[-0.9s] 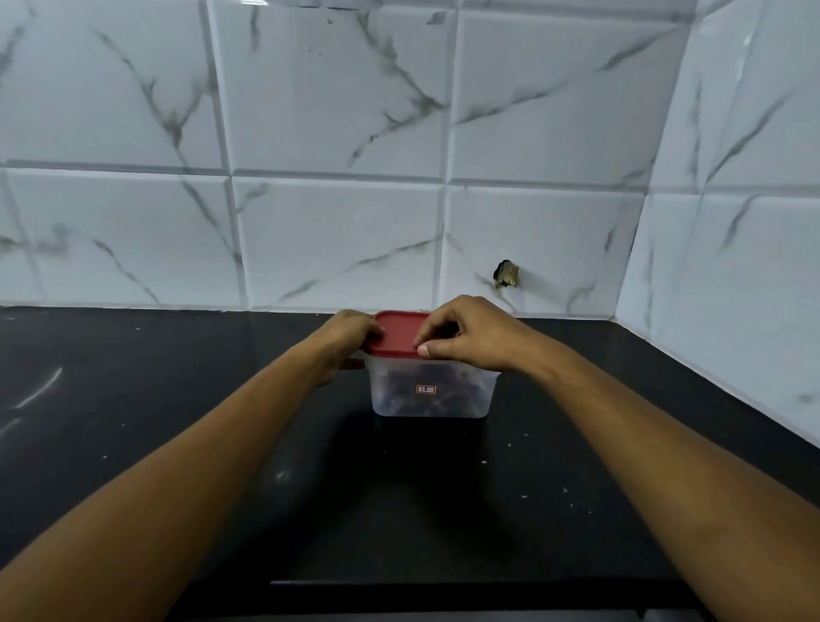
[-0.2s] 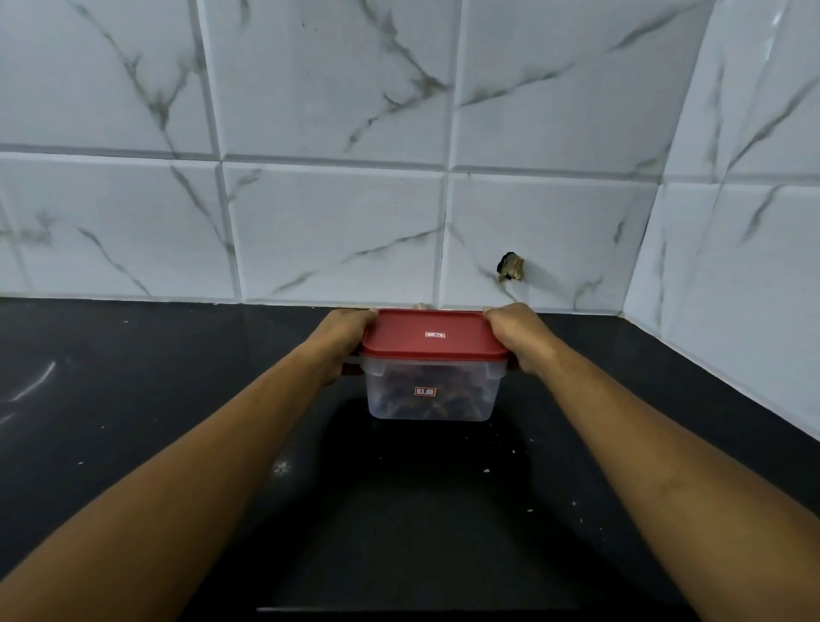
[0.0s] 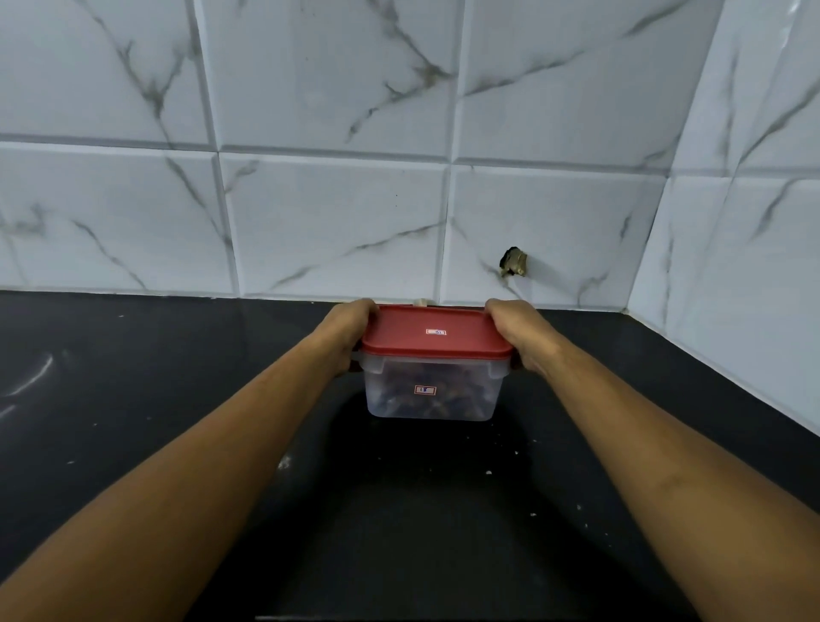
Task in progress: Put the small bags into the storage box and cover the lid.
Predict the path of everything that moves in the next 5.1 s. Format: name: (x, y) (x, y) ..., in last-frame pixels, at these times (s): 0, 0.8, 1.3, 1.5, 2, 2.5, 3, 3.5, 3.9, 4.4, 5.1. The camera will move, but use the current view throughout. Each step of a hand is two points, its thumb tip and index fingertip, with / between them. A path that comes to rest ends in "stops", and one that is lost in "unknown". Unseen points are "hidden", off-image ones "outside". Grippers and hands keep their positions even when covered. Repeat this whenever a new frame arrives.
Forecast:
clear plastic storage box with red lid: (433, 363) (434, 365) (434, 366) (434, 366) (433, 366) (433, 367) (432, 367) (432, 365) (431, 364) (430, 366) (393, 330)
left hand: (377, 310)/(382, 320) (396, 283)/(390, 274) (426, 317)/(426, 303) (425, 317)/(425, 303) (428, 301)/(422, 292) (435, 289)/(420, 288) (444, 275)/(422, 278) (416, 313)/(414, 301) (408, 308)/(413, 307) (396, 315)/(379, 351) (380, 337)/(375, 302)
right hand: (490, 307)/(481, 320) (474, 304)/(480, 320) (472, 275)/(491, 298) (486, 209)/(500, 204) (466, 314)/(459, 323) (471, 310)/(474, 296) (473, 314)/(479, 301) (465, 294)/(472, 275) (466, 296)/(465, 291) (470, 334)/(469, 341) (412, 320)/(408, 309)

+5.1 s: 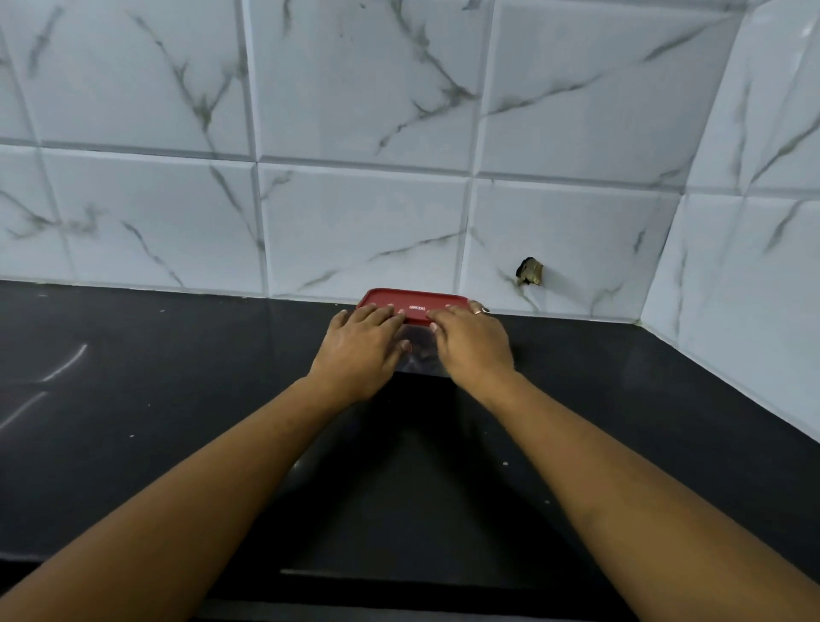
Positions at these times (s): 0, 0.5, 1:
clear plastic storage box with red lid: (418, 331) (391, 300) (391, 294)
left hand: (406, 337)/(402, 305) (384, 313)/(379, 280) (391, 307)/(381, 274)
right hand: (436, 322)/(431, 313) (409, 302)/(415, 274) (409, 299)/(415, 269)

